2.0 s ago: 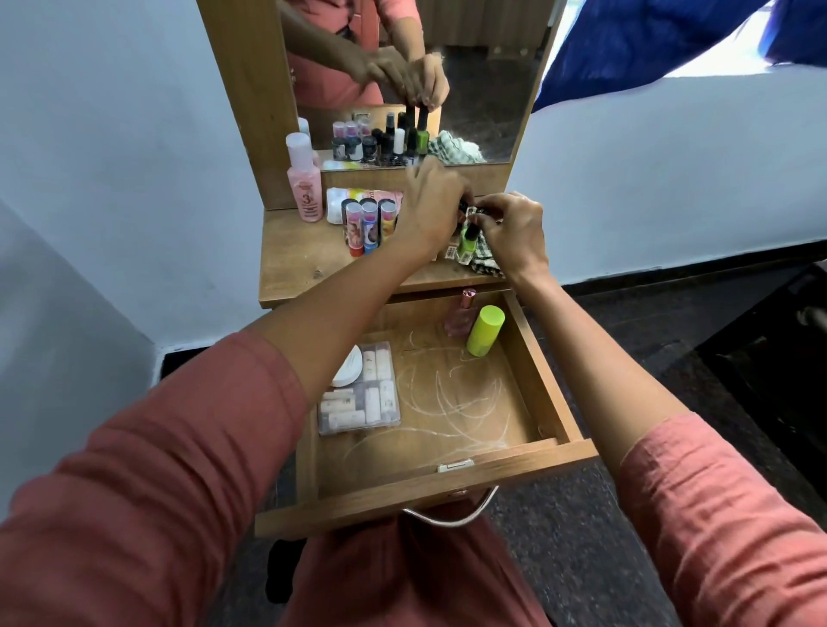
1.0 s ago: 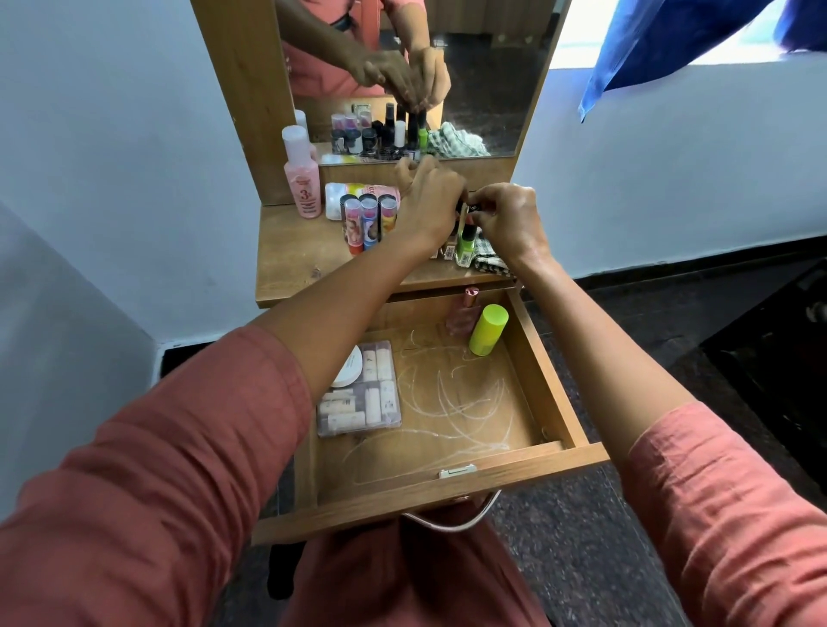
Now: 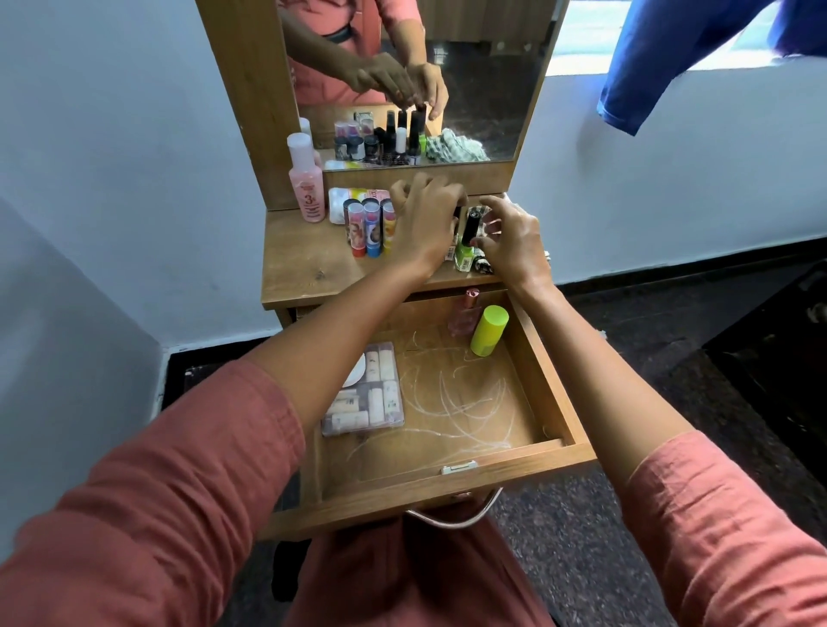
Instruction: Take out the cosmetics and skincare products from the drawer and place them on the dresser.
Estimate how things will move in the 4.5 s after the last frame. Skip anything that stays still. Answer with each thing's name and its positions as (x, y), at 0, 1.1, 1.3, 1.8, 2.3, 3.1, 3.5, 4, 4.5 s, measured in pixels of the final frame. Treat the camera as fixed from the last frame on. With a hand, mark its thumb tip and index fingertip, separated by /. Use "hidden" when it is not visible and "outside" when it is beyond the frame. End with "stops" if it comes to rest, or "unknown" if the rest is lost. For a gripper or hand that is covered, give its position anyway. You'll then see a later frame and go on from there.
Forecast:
pink perfume bottle: (465, 315) (468, 316) (468, 318) (435, 297) (379, 248) stops
lime green cylindrical bottle: (488, 331) (485, 330) (486, 333) (472, 311) (420, 245) (414, 241) stops
clear plastic box of false nails: (367, 392) (367, 392) (367, 392) (367, 392) (367, 392) (367, 392) (367, 392) (366, 398) (383, 399)
left hand: (454, 204)/(460, 197) (458, 326)/(461, 306) (465, 326)/(461, 319) (431, 299)/(437, 280) (363, 245)/(373, 226) (361, 255)/(361, 213) (360, 342)/(368, 318) (359, 348)/(354, 342) (374, 343)/(368, 348)
right hand: (484, 241)/(481, 200) (488, 342)/(491, 317) (487, 345)/(493, 319) (461, 324)/(480, 288) (406, 252)/(429, 210) (416, 257)/(442, 210) (416, 341)/(417, 332) (384, 436)/(379, 383) (402, 421)/(402, 386)

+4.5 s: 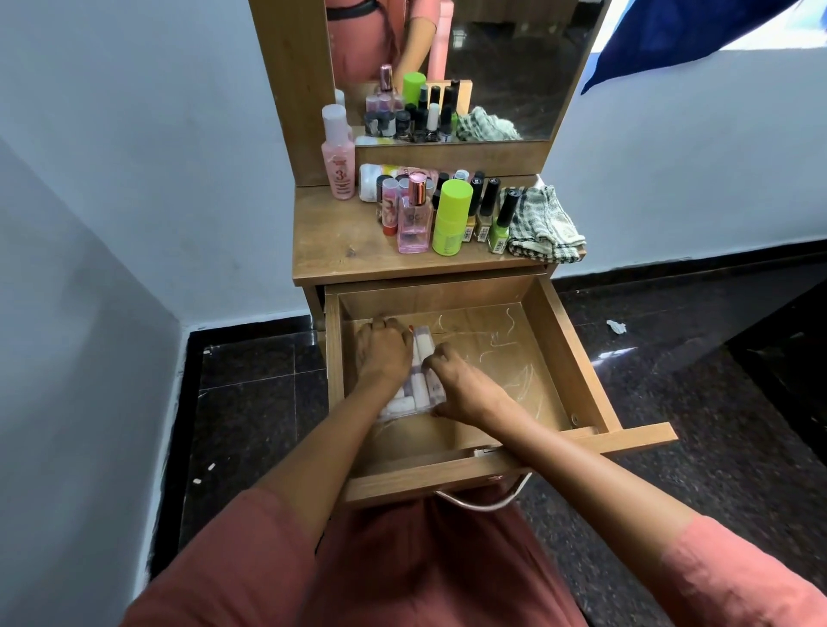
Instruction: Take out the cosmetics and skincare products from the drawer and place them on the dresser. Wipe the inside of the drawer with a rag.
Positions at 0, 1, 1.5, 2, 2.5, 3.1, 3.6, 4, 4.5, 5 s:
clear plastic box of false nails: (411, 379) (436, 381) (400, 329) (333, 256) (329, 239) (339, 238) (330, 240) stops
round white jar: hidden (420, 347) (374, 289) (305, 229) (308, 209) stops
checkered rag: (544, 226) (544, 226) (544, 226) (544, 226) (544, 226) (544, 226) (537, 219) (539, 212) (546, 252) (503, 353)
left hand: (402, 323)/(394, 328) (430, 354)/(397, 343) (379, 290)/(343, 287) (307, 223)/(291, 241) (311, 203)/(290, 215) (335, 239)/(329, 221) (511, 261)/(517, 241) (533, 270)/(526, 237) (523, 282)/(526, 271) (497, 346)/(493, 331)
right hand: (430, 402)/(429, 367) (446, 368)/(456, 372) (404, 326)/(428, 301) (341, 291)/(354, 239) (342, 265)/(351, 232) (448, 279)/(439, 273) (546, 230)/(572, 227) (535, 229)/(557, 242) (551, 262)/(554, 267) (513, 344)/(529, 340)

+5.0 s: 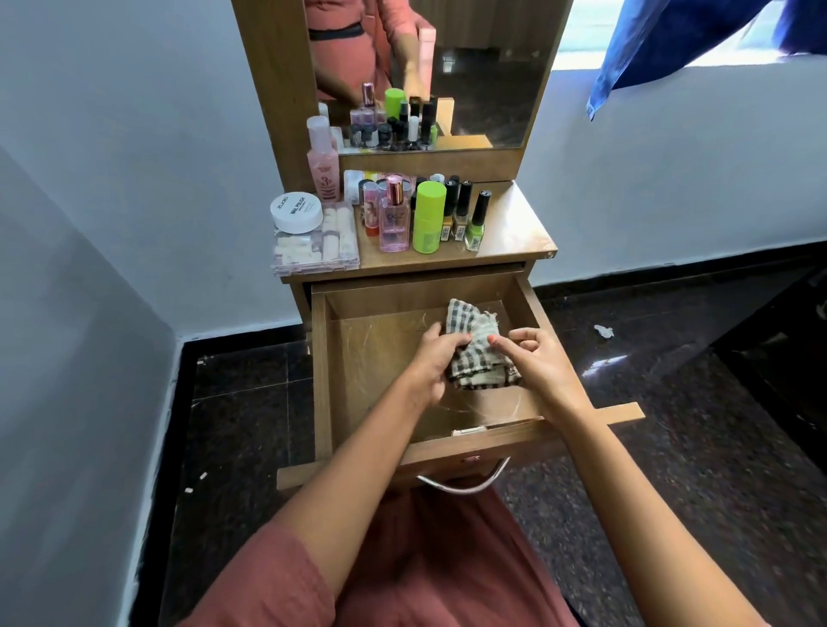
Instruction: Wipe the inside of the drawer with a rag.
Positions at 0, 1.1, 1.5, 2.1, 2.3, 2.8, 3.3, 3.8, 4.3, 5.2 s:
checkered rag: (478, 346) (431, 359) (485, 328) (372, 341) (382, 337) (480, 319) (487, 338) (420, 334) (368, 347) (374, 374)
left hand: (472, 339)/(468, 326) (326, 335)/(307, 304) (324, 337)/(307, 305) (325, 340)/(309, 306) (322, 342)/(308, 307) (321, 340)/(307, 307) (324, 345)/(312, 310) (324, 342)/(314, 310) (319, 339)/(309, 310) (319, 338)/(308, 307)
right hand: (486, 336)/(503, 333) (409, 380)/(420, 339) (457, 340)/(477, 309) (341, 369)/(345, 324) (360, 354)/(362, 320) (467, 330)/(479, 311) (475, 345)/(482, 315) (401, 340)/(404, 322) (345, 360)/(339, 332) (364, 397)/(343, 387)

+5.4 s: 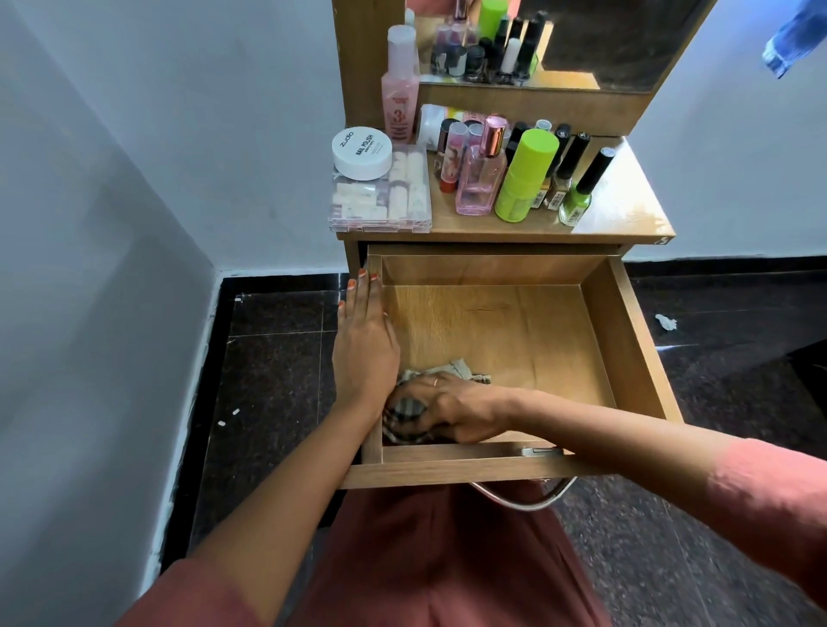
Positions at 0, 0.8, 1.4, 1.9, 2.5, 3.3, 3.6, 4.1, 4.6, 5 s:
checkered rag: (424, 401) (505, 395) (436, 373) (441, 385) (524, 336) (555, 409) (500, 412) (542, 411) (553, 348) (554, 350)
right hand: (429, 428)/(400, 429) (502, 420)/(479, 433) (431, 392)/(407, 382) (447, 411)/(417, 399) (532, 354)/(506, 328) (591, 409)/(556, 422) (521, 414)/(490, 418) (573, 421)/(535, 398) (574, 344)/(543, 329) (592, 387)/(547, 333)

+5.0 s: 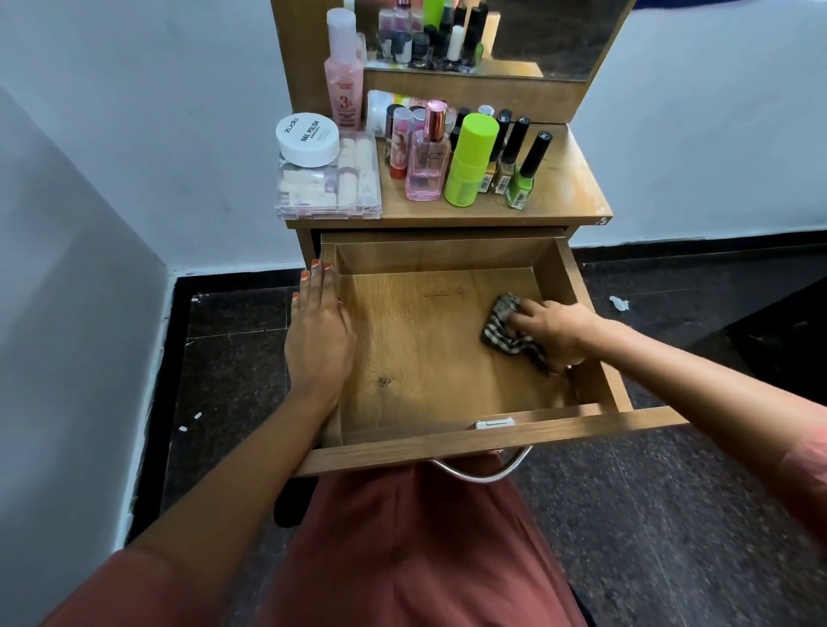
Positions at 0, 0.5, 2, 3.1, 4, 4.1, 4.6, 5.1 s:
checkered rag: (512, 331) (526, 369) (510, 325) (501, 287) (493, 286) (505, 283) (478, 287) (511, 283)
right hand: (547, 363)/(505, 314) (561, 389)/(523, 370) (534, 334)/(504, 298) (504, 293)/(495, 270) (489, 294)/(481, 267) (511, 293)/(503, 262) (466, 294)/(455, 274) (506, 294)/(500, 267)

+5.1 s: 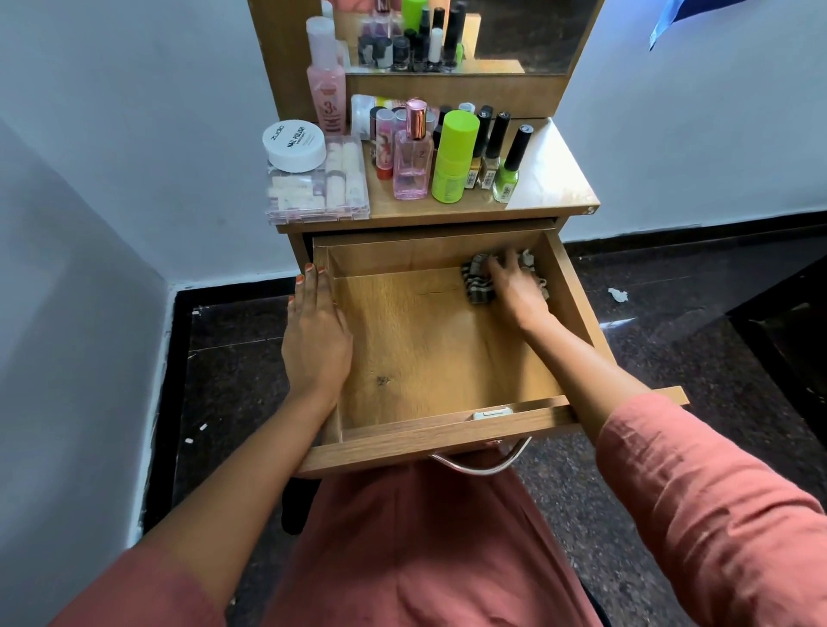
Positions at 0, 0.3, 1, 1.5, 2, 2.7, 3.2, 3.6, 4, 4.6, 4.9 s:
checkered rag: (498, 277) (444, 281) (369, 286) (369, 309) (374, 320) (407, 387) (482, 386) (464, 391) (515, 382) (526, 297) (551, 356)
right hand: (494, 288)/(486, 262) (441, 290)/(428, 268) (372, 300)/(347, 275) (376, 323)/(349, 307) (382, 337)/(365, 337) (436, 401)/(411, 410) (505, 382)/(477, 388) (488, 395)/(459, 381) (537, 378)/(503, 362) (520, 297)/(512, 296) (558, 366)/(555, 362)

